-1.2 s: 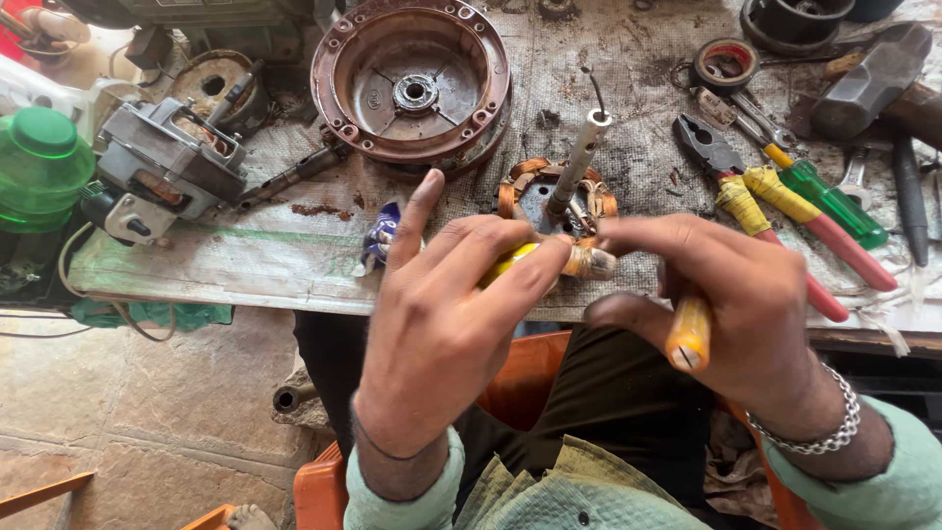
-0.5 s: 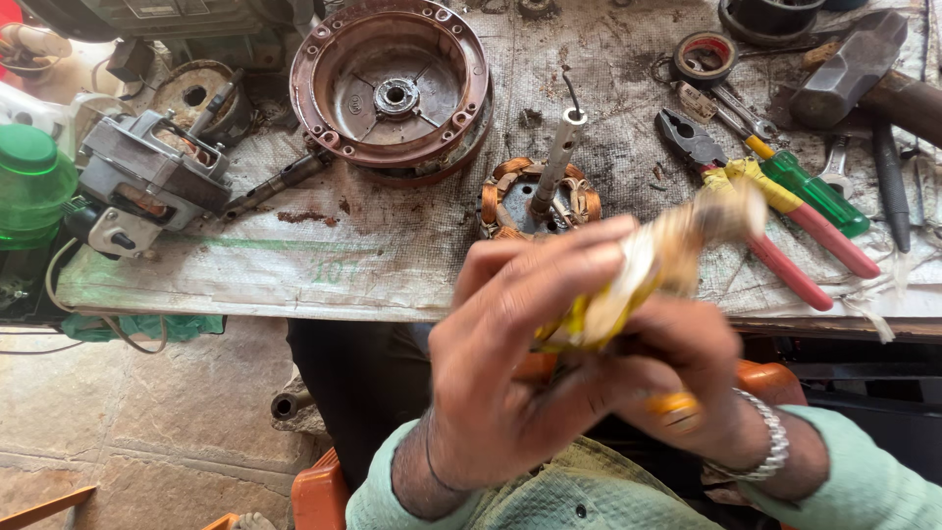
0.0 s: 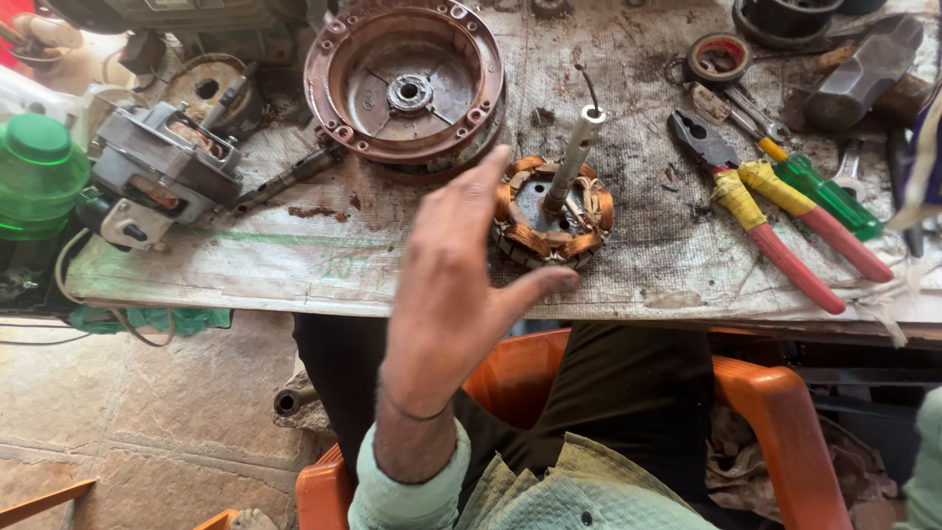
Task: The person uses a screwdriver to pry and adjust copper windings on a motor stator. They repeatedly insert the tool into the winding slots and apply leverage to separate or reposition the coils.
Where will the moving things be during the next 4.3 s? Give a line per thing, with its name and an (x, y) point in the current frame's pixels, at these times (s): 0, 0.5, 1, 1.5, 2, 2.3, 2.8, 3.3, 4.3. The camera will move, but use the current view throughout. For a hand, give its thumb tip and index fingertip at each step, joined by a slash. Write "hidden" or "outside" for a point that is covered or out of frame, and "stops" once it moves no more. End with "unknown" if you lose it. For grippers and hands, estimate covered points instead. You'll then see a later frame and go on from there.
yellow-handled screwdriver: (753, 336) (824, 268) (701, 302) (673, 328) (663, 327) (661, 326) (655, 322) (662, 317) (663, 307)
yellow and blue plastic pouch: (924, 162) (860, 67) stops
left hand: (573, 276)/(490, 143) (576, 277)/(520, 136) (585, 294)/(535, 143) (582, 275)/(548, 163) (581, 276)/(546, 163) (579, 276)/(547, 162) (584, 277)/(546, 163) (584, 275)/(549, 159) (576, 271)/(552, 158)
right hand: (841, 158)/(855, 144) (733, 237)/(732, 238) (652, 275)/(671, 246) (621, 287)/(637, 274) (615, 279)/(632, 268) (613, 282)/(629, 267) (602, 289)/(638, 274) (612, 284)/(635, 273) (608, 277)/(630, 260)

